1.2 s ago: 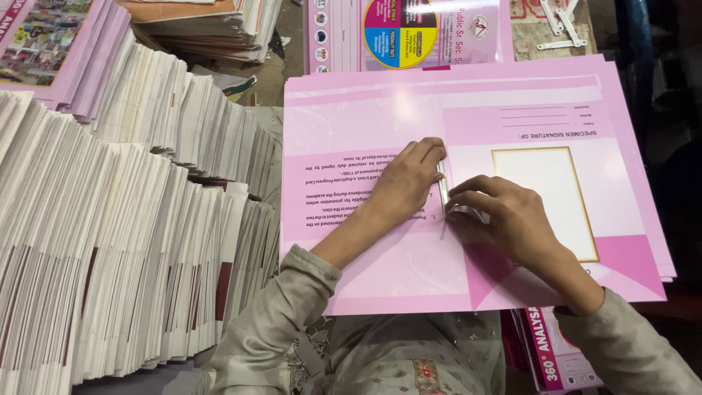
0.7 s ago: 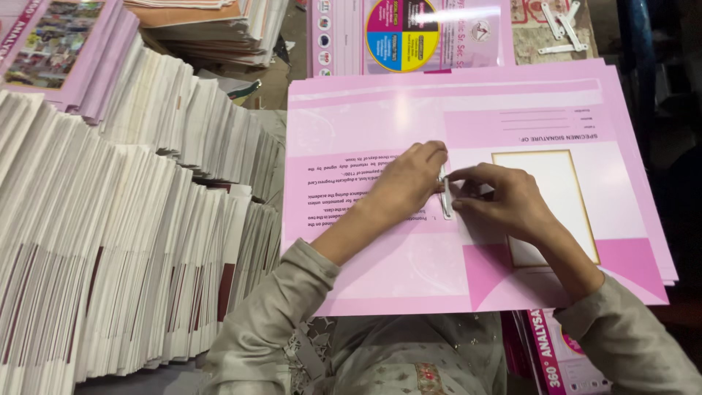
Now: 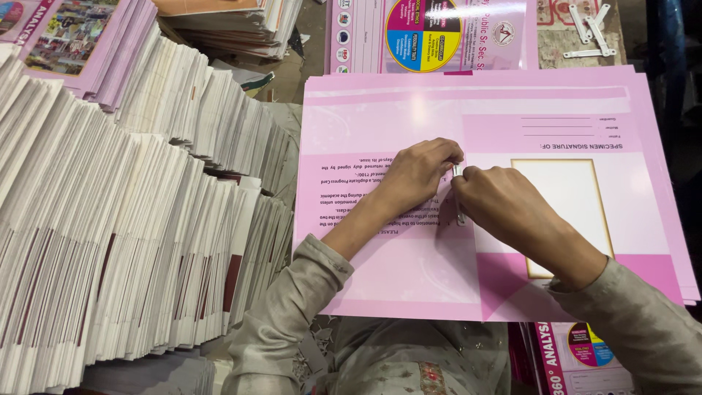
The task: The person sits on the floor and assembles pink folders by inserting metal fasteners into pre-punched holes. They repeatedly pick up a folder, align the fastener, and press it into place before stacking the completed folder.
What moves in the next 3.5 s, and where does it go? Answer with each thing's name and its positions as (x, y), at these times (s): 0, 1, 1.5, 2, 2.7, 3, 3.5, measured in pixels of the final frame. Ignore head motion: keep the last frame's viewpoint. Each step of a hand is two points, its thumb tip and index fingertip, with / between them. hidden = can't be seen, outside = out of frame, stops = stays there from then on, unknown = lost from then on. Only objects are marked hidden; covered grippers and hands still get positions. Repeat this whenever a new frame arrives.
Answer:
left hand: (452, 167)/(456, 159) (456, 181)/(456, 168) (458, 184)/(458, 169) (460, 191)/(457, 162) (457, 202)/(456, 164) (456, 201)/(464, 161) (409, 203)/(404, 168)
right hand: (464, 197)/(469, 200) (456, 220)/(459, 199) (459, 224)/(456, 209) (458, 219)/(465, 204) (459, 214)/(462, 193) (457, 212)/(462, 195) (551, 231)/(561, 202)

